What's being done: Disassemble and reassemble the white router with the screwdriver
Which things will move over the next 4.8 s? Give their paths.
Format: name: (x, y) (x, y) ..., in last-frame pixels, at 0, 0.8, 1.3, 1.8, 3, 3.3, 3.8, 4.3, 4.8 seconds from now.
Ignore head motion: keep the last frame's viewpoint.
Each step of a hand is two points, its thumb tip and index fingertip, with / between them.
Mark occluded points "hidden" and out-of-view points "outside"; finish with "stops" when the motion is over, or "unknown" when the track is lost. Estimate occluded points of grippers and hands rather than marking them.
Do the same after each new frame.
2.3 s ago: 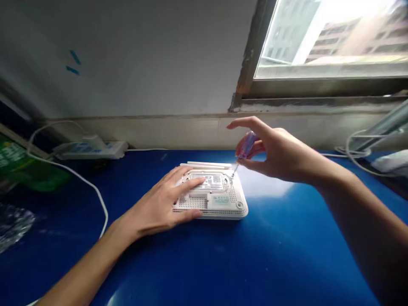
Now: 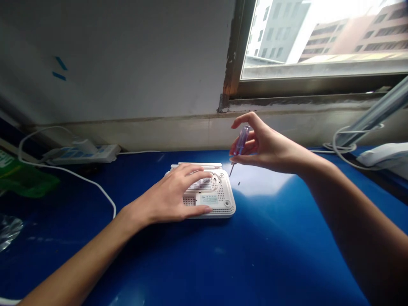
white router: (199, 192) (187, 184) (186, 186) stops
purple-handled screwdriver: (240, 148) (220, 164) (215, 178) (219, 178) (222, 181) stops
left hand: (209, 208)/(213, 178) (200, 202)/(189, 164) (196, 211)/(195, 170) (197, 216)/(198, 173) (198, 213)/(197, 174) (197, 213)/(197, 175) (198, 213)/(197, 176) (192, 215)/(192, 169) (192, 212)/(192, 168)
right hand: (232, 161)/(233, 133) (215, 175)/(216, 159) (202, 174)/(206, 175) (209, 176)/(197, 170) (212, 180)/(207, 175) (213, 182)/(210, 176) (220, 186)/(213, 181) (217, 184)/(209, 179) (209, 178)/(208, 180)

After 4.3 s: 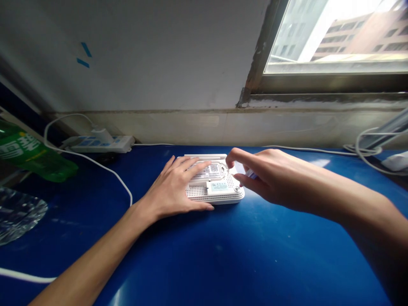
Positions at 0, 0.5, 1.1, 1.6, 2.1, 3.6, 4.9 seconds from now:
right hand: (241, 178)/(232, 173) (233, 172)/(232, 174) (239, 173)/(222, 162) (243, 178)/(218, 162) (239, 177)/(223, 164) (243, 179)/(220, 162) (239, 172)/(231, 170)

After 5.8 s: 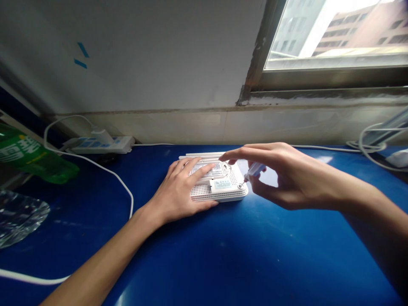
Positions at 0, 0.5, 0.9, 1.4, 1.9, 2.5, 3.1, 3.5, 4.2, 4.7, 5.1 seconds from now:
purple-handled screwdriver: (253, 172) (253, 171) (251, 171) (252, 170) (250, 170) (261, 157) (255, 164) (255, 163) (252, 166) stops
left hand: (214, 202)/(214, 165) (214, 202)/(214, 165) (214, 202)/(214, 165) (215, 202)/(215, 165) (214, 202)/(214, 165) (222, 201)/(217, 167) (225, 198)/(224, 172) stops
right hand: (247, 179)/(220, 160) (236, 178)/(230, 172) (237, 180)/(228, 171) (239, 174)/(224, 165) (245, 180)/(224, 157) (254, 171)/(234, 138) (250, 175)/(227, 148) (250, 175)/(227, 147) (250, 176)/(226, 150) (249, 176)/(224, 158) (248, 176)/(225, 157)

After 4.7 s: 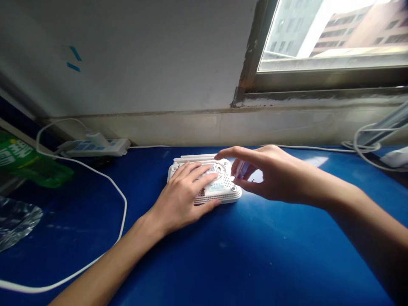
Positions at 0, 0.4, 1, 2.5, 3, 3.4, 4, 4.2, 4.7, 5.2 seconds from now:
purple-handled screwdriver: (242, 172) (242, 171) (251, 161) (234, 180) (243, 174) (241, 176) (241, 174) (243, 171) (262, 156) (294, 156)
left hand: (218, 200)/(220, 175) (218, 200)/(219, 175) (210, 206)/(204, 161) (203, 198)/(198, 156) (208, 206)/(202, 162) (209, 208)/(202, 163) (209, 207)/(203, 163) (209, 207)/(204, 163) (237, 189)/(236, 180) (245, 175)/(251, 179)
right hand: (242, 179)/(216, 160) (241, 178)/(217, 159) (245, 170)/(225, 145) (235, 182)/(213, 175) (233, 178)/(208, 151) (229, 183)/(214, 168) (237, 180)/(214, 164) (242, 177)/(217, 158) (252, 164)/(233, 140) (281, 153)/(289, 138)

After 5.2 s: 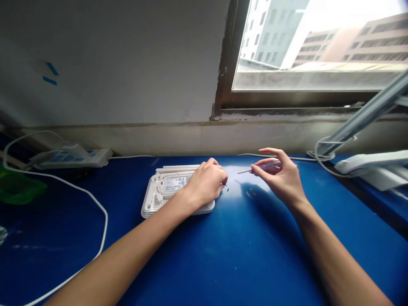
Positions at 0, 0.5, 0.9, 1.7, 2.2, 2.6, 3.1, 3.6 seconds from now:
white router: (180, 192) (180, 192) (180, 192) (179, 191) (182, 189) (177, 198) (177, 206) (186, 193)
purple-handled screwdriver: (261, 167) (261, 170) (261, 168) (253, 168) (260, 166) (251, 171) (239, 173) (225, 185)
left hand: (221, 185)/(226, 189) (221, 188)/(226, 191) (224, 188)/(228, 190) (189, 214)/(192, 177) (184, 213)/(185, 175) (178, 217)/(180, 178) (170, 252)/(184, 189) (192, 227)/(191, 184)
right hand: (250, 165)/(258, 151) (250, 167)/(257, 155) (251, 164)/(260, 153) (243, 166)/(254, 153) (247, 164)/(261, 148) (235, 172)/(260, 147) (226, 174)/(250, 152) (211, 193)/(222, 169)

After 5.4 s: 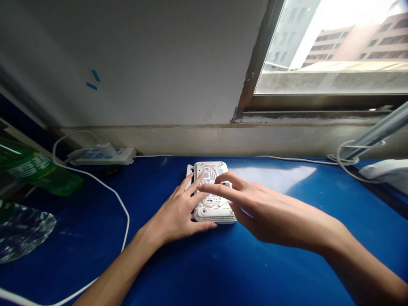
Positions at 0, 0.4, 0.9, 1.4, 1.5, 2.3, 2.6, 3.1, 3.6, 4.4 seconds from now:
right hand: (239, 204)/(201, 189) (234, 198)/(205, 187) (240, 202)/(206, 188) (238, 201)/(206, 189) (239, 204)/(205, 187) (232, 198)/(214, 197) (233, 205)/(213, 192) (233, 204)/(217, 194) (229, 200)/(219, 197) (233, 201)/(212, 191)

